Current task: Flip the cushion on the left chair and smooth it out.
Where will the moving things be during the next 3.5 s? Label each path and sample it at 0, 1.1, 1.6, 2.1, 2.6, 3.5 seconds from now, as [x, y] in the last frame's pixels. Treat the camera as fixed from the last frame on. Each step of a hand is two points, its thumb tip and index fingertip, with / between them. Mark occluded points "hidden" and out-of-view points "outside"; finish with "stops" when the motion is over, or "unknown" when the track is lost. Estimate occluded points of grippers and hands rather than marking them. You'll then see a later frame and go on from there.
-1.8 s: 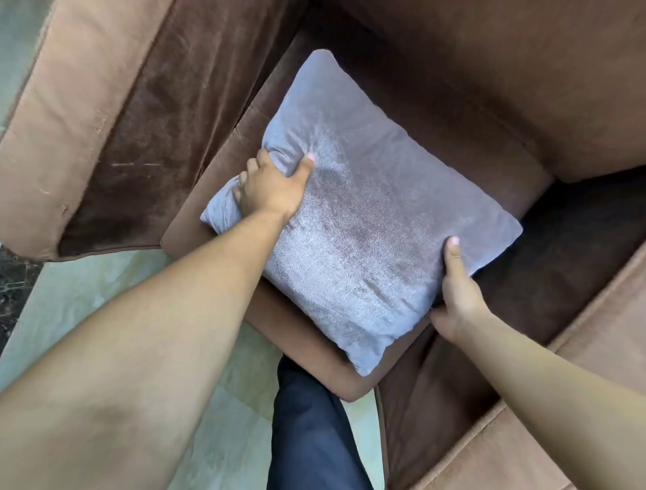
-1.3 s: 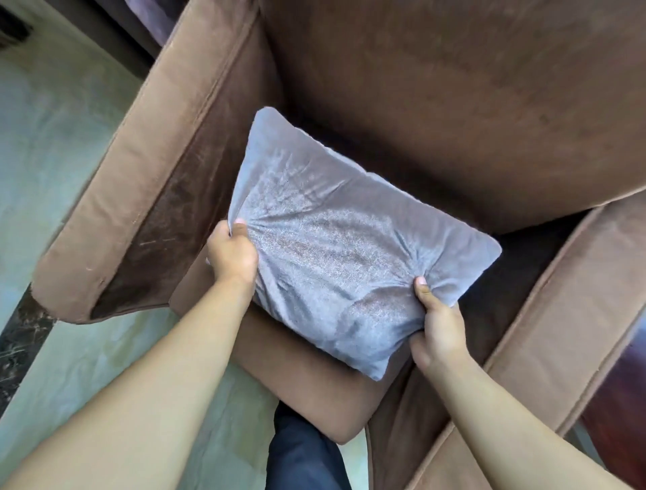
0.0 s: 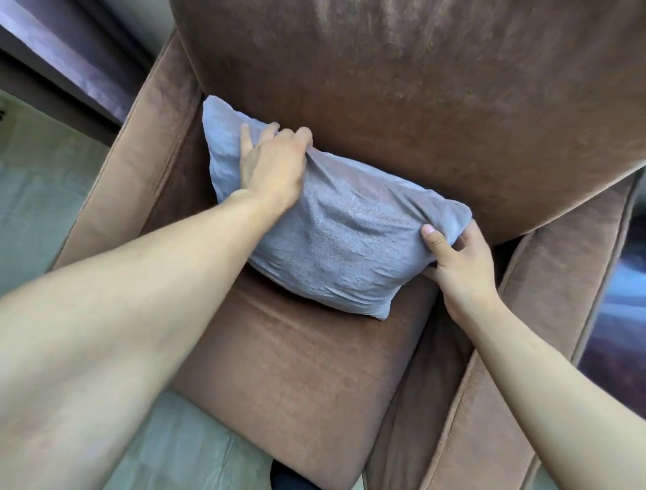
gray velvet cushion: [331, 222] [326, 203] [319, 206] [307, 209] [308, 204] [319, 201]
left hand: [285, 153]/[299, 147] [211, 119]/[226, 109] [186, 108]/[195, 110] [166, 123]/[176, 123] [170, 122]/[178, 121] [201, 125]/[213, 102]
right hand: [426, 222]/[435, 209] [443, 196]/[449, 201] [261, 166]/[291, 143] [279, 186]/[313, 173] [393, 224]/[406, 209] [434, 210]/[447, 182]

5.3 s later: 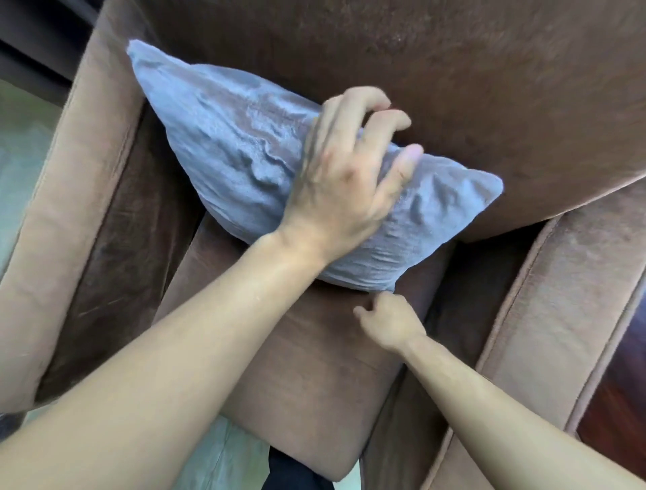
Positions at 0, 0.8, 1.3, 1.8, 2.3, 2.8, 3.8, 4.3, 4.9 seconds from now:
gray velvet cushion: [308, 177] [242, 202] [276, 181] [286, 181] [317, 173] [322, 179] [332, 189] [321, 185] [321, 173]
left hand: [392, 163]/[378, 152] [206, 228]/[199, 202] [214, 225]/[219, 226] [213, 249]/[222, 250] [304, 272]/[302, 260] [301, 287]/[307, 286] [327, 226]/[315, 199] [340, 247]/[315, 192] outside/[420, 395]
right hand: [358, 307]/[363, 317] [174, 161]/[166, 160] [160, 40]/[184, 32] [145, 52]/[175, 15] [290, 127]/[314, 122] [307, 106]/[319, 112] [487, 211]/[478, 200] [480, 240]/[490, 191] outside

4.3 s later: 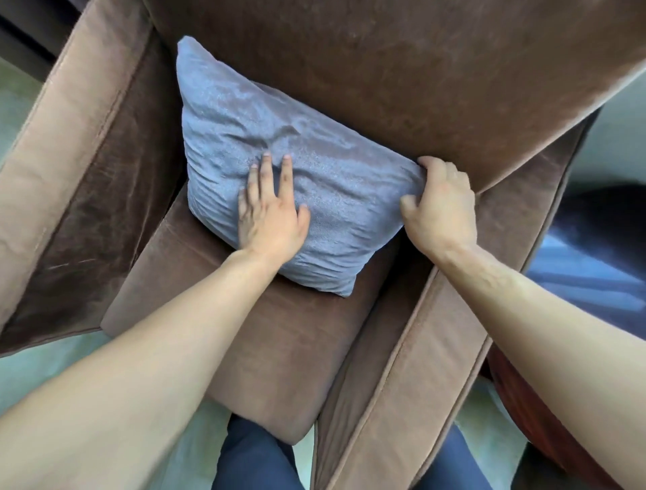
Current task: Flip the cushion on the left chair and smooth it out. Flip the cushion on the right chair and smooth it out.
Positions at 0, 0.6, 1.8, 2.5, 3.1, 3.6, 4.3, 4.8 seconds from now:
left hand: [301, 209]/[282, 159] [376, 389]/[354, 314] outside outside outside outside outside outside
right hand: [412, 205]/[423, 167] [480, 403]/[522, 355] outside outside outside outside outside outside

